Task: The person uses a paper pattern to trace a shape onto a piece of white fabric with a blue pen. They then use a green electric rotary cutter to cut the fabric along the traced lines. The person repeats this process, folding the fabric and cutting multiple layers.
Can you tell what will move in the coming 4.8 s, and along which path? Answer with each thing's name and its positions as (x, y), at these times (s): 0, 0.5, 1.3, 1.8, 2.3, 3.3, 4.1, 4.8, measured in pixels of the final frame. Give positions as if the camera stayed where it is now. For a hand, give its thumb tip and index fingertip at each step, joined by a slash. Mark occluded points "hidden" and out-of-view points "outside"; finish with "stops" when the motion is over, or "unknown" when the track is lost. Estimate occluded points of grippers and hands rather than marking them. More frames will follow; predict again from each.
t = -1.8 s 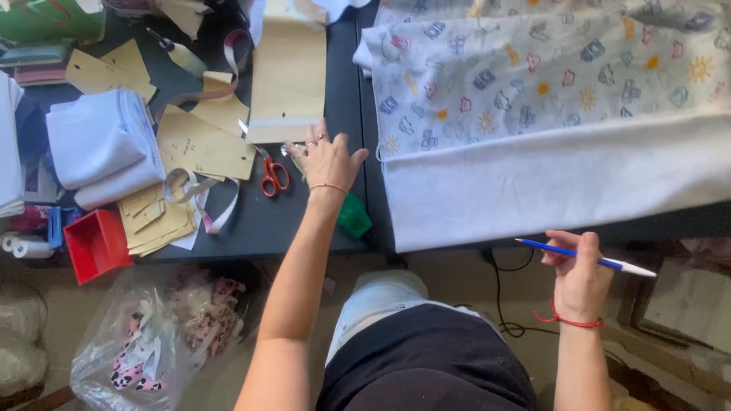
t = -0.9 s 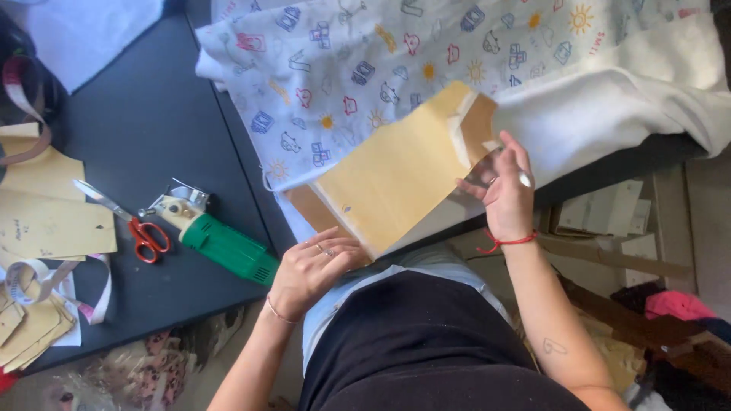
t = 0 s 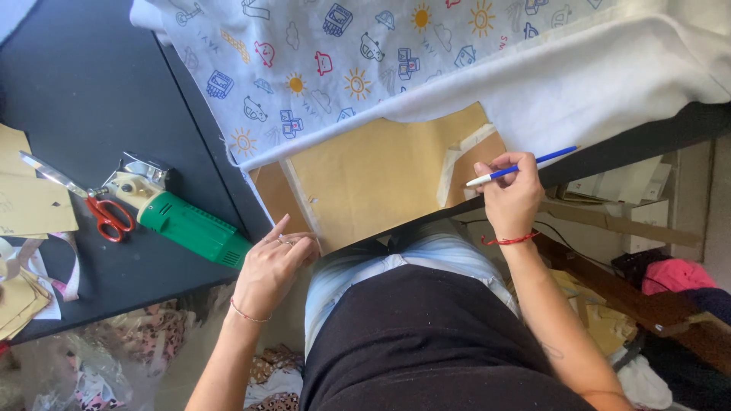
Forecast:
tan paper pattern: (375, 180) (367, 179) (371, 175) (372, 171) (481, 202) (562, 358) hidden hidden
blue pen with white cap: (520, 167) (527, 164) (495, 201) (595, 136) (588, 84) stops
green electric rotary cutter: (180, 219) (180, 219) (180, 219) (180, 219) (180, 219) (180, 219) (180, 219) (197, 226)
left hand: (308, 246)/(309, 259) (449, 191)/(488, 153) (469, 203)/(495, 150) (450, 196)/(458, 140) (442, 185)/(464, 203) (570, 373)/(568, 367) (337, 339)/(360, 341) (120, 318)/(155, 333)
right hand: (477, 166)/(495, 165) (482, 161)/(509, 149) (491, 187)/(501, 171) (586, 128)/(587, 139) (507, 258)/(509, 231) (548, 389)/(555, 388) (378, 300)/(368, 300) (206, 255)/(199, 205)

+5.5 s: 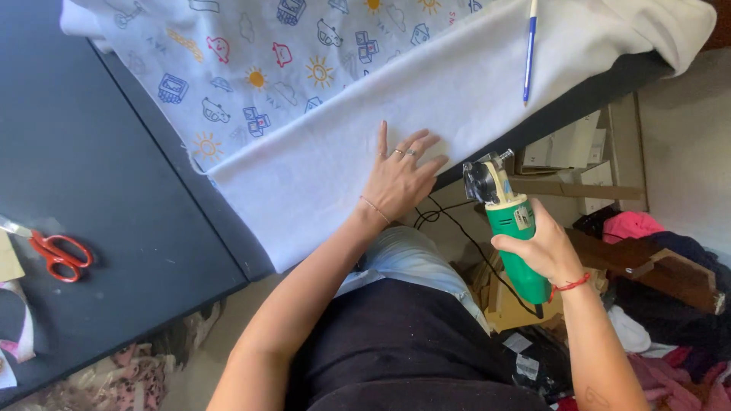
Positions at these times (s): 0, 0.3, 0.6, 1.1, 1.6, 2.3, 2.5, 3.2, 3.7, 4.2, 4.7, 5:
green electric rotary cutter: (512, 232) (516, 210) (513, 200) (494, 181) (517, 168) (499, 98) (524, 79) (480, 45) (437, 73) (414, 76) (376, 65) (340, 80)
left hand: (432, 173)/(443, 158) (438, 172)/(453, 153) (438, 170)/(452, 152) (434, 168)/(447, 151) (437, 160)/(443, 154) (434, 159)/(443, 154) (432, 166)/(444, 155) (427, 188)/(425, 167) (351, 183)/(343, 158) (345, 183)/(337, 162) stops
right hand: (486, 242)/(514, 212) (490, 219)/(515, 191) (483, 207)/(511, 183) (464, 183)/(495, 169) (496, 172)/(513, 150) (479, 115)/(495, 88) (515, 107)/(515, 69) (509, 69)/(472, 39) (457, 102)/(426, 66) (422, 105)/(401, 53) (405, 83)/(373, 52) (369, 98)/(341, 68)

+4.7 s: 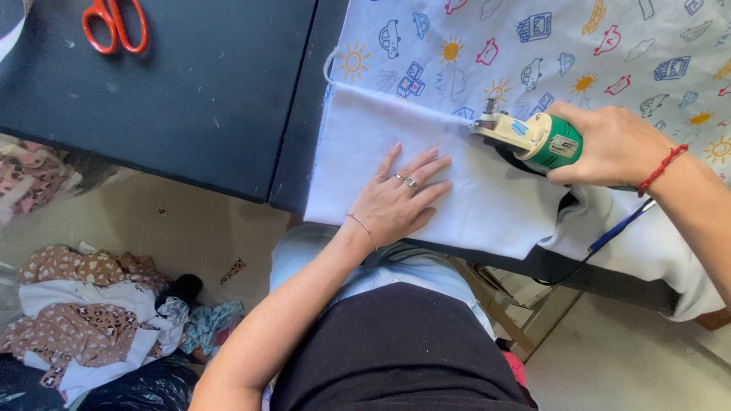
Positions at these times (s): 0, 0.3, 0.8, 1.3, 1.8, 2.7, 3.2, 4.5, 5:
green electric rotary cutter: (545, 142) (508, 127) (397, 100) (340, 82) (612, 317) (707, 289) (690, 310) (315, 270) (409, 349)
long white fabric scrap: hidden hidden hidden hidden (503, 147) (590, 166) (447, 139) outside hidden
left hand: (430, 204)/(447, 187) (432, 202)/(446, 185) (430, 204)/(443, 183) (427, 199)/(441, 186) (457, 75)/(453, 62) (572, 171)/(554, 150) (406, 168)/(401, 155) outside (313, 159)/(317, 126)
right hand: (555, 179)/(550, 129) (525, 166)/(522, 119) (444, 143)/(449, 94) (406, 136)/(421, 62) (552, 292)/(592, 281) (587, 253)/(609, 242) (572, 259)/(606, 235) (385, 209)/(389, 199) (435, 277)/(472, 266)

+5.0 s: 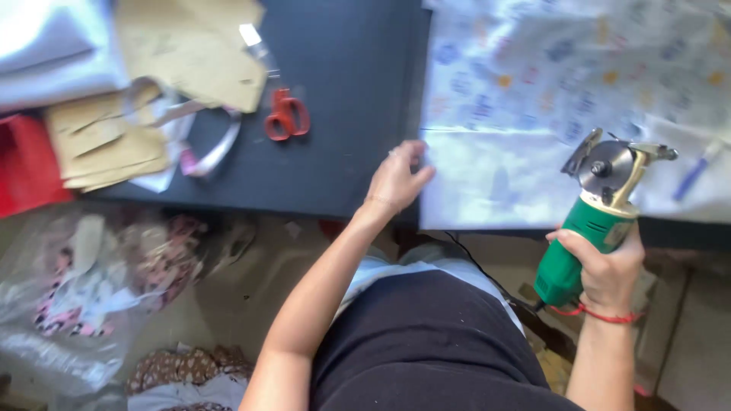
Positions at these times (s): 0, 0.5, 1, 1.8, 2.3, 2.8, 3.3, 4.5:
green electric rotary cutter: (591, 223) (714, 173) (677, 131) (688, 125) stops
shirt-shaped printed fabric piece: (497, 180) (503, 168) (448, 137) (451, 138) (451, 137) (500, 23) (459, 160) (441, 141)
left hand: (430, 174)/(424, 153) (456, 126)/(438, 113) (381, 79)/(372, 62) (378, 75)/(376, 62) (375, 71)/(376, 69) outside (365, 198)/(357, 192) (461, 130)/(461, 120)
right hand: (560, 229)/(586, 214) (656, 191)/(725, 186) (627, 136)/(676, 119) (572, 128)/(579, 124) (564, 145)/(567, 142) outside (614, 207)/(613, 208) (557, 157)/(579, 148)

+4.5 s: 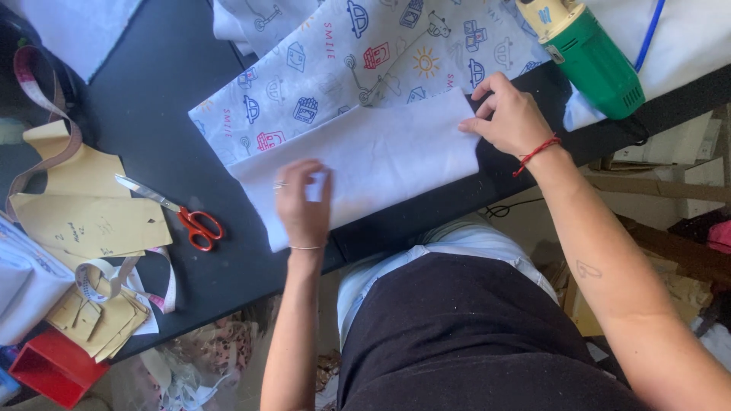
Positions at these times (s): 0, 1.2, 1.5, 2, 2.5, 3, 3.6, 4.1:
green electric rotary cutter: (585, 55) (491, 258) (483, 246) (473, 223) (457, 196) (461, 180) (537, 175) (624, 158)
left hand: (334, 176)/(324, 173) (429, 188)/(440, 181) (430, 189)/(443, 181) (430, 187)/(442, 178) (428, 182)/(437, 177) (426, 181)/(434, 176) (429, 183)/(435, 181) (427, 116)/(428, 122)
right hand: (460, 126)/(479, 103) (479, 261)/(490, 252) (462, 250)/(496, 227) (450, 222)/(491, 211) (439, 182)/(482, 184) (446, 162)/(486, 174) (515, 193)/(533, 173) (575, 178)/(602, 133)

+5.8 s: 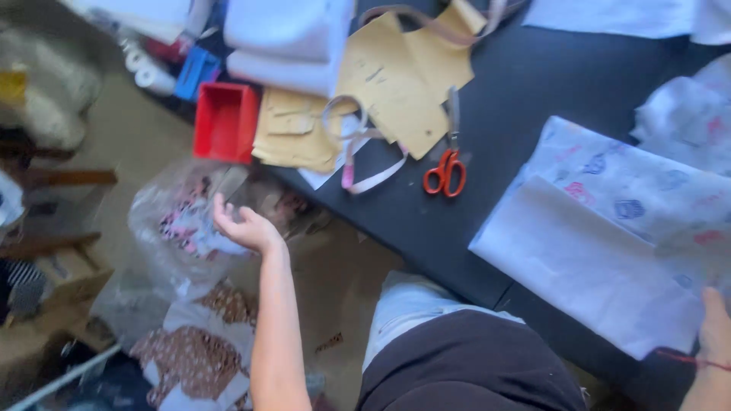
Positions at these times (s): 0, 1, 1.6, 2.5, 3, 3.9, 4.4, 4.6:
shirt-shaped printed fabric piece: (600, 240) (728, 254) (604, 267) (562, 247) (559, 239) stops
masking tape roll: (345, 118) (345, 118) (345, 118) (345, 118) (345, 118) (548, 260) (593, 311) (599, 316)
left hand: (247, 209)/(228, 201) (568, 198)/(579, 203) (569, 260)/(576, 208) (556, 256)/(589, 230) (478, 214)/(482, 196) (558, 269)/(552, 269) (598, 318)/(591, 323) (604, 322)/(597, 330)
right hand: (715, 287)/(726, 286) outside (659, 339)/(676, 351) outside unknown

